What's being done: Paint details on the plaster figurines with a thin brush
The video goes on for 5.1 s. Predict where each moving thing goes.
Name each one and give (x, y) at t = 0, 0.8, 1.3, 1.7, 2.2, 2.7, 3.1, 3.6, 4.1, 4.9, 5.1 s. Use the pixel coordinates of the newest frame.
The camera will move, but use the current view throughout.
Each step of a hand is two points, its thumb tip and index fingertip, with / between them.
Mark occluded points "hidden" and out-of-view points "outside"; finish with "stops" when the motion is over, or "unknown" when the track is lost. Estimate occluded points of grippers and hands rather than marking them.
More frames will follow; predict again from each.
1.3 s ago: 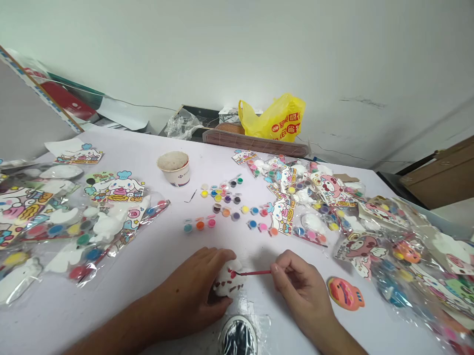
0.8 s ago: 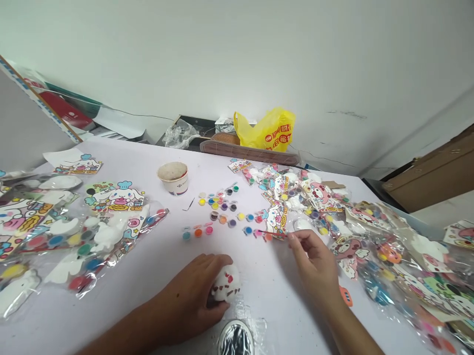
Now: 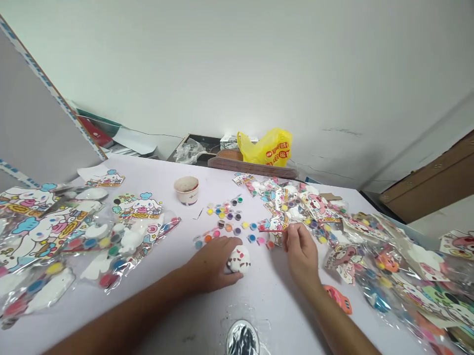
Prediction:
thin red paintbrush: (276, 231) (274, 230) (272, 225) (272, 225) (272, 224) (276, 235) (258, 251) stops
right hand: (290, 225)/(287, 241) (285, 224)/(286, 236) (280, 223)/(283, 234) (279, 223)/(283, 235) (279, 224)/(283, 236) (291, 233)/(287, 241) (270, 242)/(271, 252) (268, 243)/(269, 252) (268, 244)/(269, 254) (269, 244)/(271, 255) (270, 246)/(272, 257)

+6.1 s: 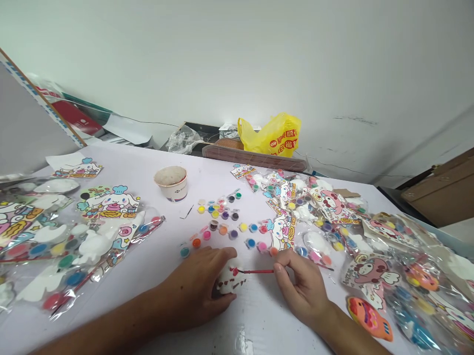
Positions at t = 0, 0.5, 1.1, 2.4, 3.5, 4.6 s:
thin red paintbrush: (259, 271) (261, 273) (258, 267) (257, 265) (255, 262) (258, 264)
right hand: (276, 264)/(283, 282) (277, 263)/(284, 281) (274, 263)/(277, 274) (276, 259)/(274, 270) (271, 256)/(272, 267) (274, 254)/(277, 269)

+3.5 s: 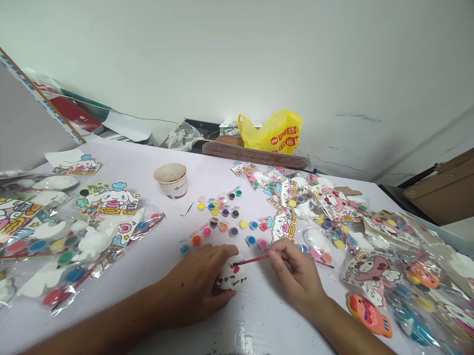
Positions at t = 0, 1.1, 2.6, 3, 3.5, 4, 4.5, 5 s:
thin red paintbrush: (255, 259) (258, 261) (257, 262) (256, 261) (256, 262) (258, 262) (278, 231) (276, 228)
left hand: (227, 290)/(238, 257) (227, 292)/(238, 258) (227, 293)/(240, 264) (227, 293)/(240, 262) (227, 293)/(241, 264) (228, 295)/(241, 265) (228, 299)/(240, 263) (228, 300)/(240, 263)
right hand: (271, 253)/(272, 264) (274, 251)/(277, 267) (271, 249)/(276, 268) (271, 247)/(272, 265) (271, 248)/(274, 267) (273, 248)/(274, 267) (291, 231)/(296, 247) (286, 230)/(291, 245)

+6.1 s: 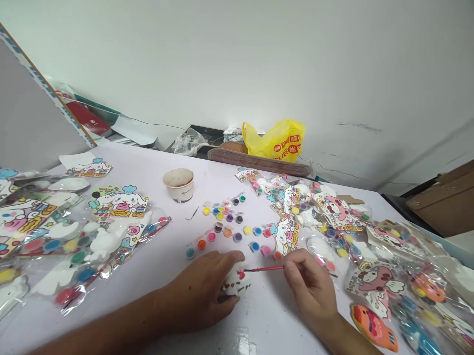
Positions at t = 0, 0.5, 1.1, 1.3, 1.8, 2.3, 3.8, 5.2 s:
right hand: (286, 261)/(287, 275) (278, 262)/(277, 271) (278, 264)/(278, 274) (278, 263)/(278, 273) (279, 263)/(279, 274) (279, 263)/(279, 274) (281, 263)/(281, 274) (282, 256)/(286, 266)

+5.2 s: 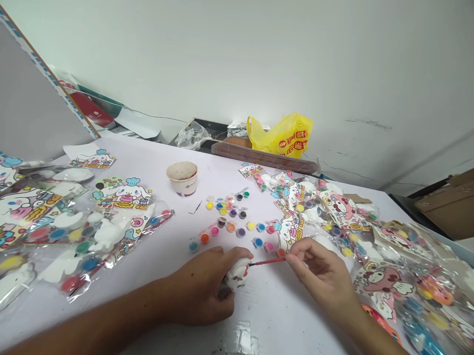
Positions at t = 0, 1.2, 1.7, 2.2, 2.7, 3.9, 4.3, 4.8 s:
thin red paintbrush: (270, 261) (272, 267) (269, 268) (270, 265) (271, 262) (276, 257) (276, 268) (279, 253)
left hand: (225, 296)/(252, 263) (226, 298)/(256, 265) (225, 299)/(256, 266) (226, 298)/(257, 270) (227, 297)/(255, 269) (232, 289)/(239, 258) (231, 296)/(238, 261) (234, 298)/(238, 260)
right hand: (287, 253)/(290, 263) (289, 263)/(294, 271) (287, 263)/(291, 272) (287, 260)/(292, 268) (287, 252)/(292, 263) (296, 241)/(294, 264) (292, 243)/(297, 273) (295, 245)/(293, 278)

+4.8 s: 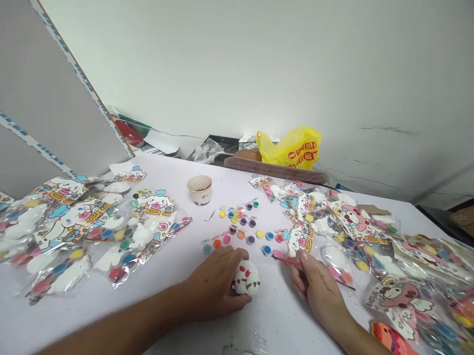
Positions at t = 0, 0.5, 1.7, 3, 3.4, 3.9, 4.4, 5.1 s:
thin red paintbrush: (286, 260) (275, 263) (271, 264) (201, 183) hidden hidden hidden (203, 183)
left hand: (244, 301)/(248, 265) (245, 303)/(249, 266) (245, 304)/(249, 267) (254, 308)/(248, 271) (255, 307)/(247, 273) (255, 308)/(248, 272) (255, 307)/(248, 271) (253, 306)/(246, 275)
right hand: (301, 253)/(300, 286) (288, 258)/(292, 280) (285, 264)/(286, 275) (202, 183)/(205, 186) (197, 183)/(201, 186) (196, 187)/(198, 193) (196, 183)/(202, 187) (208, 172)/(219, 178)

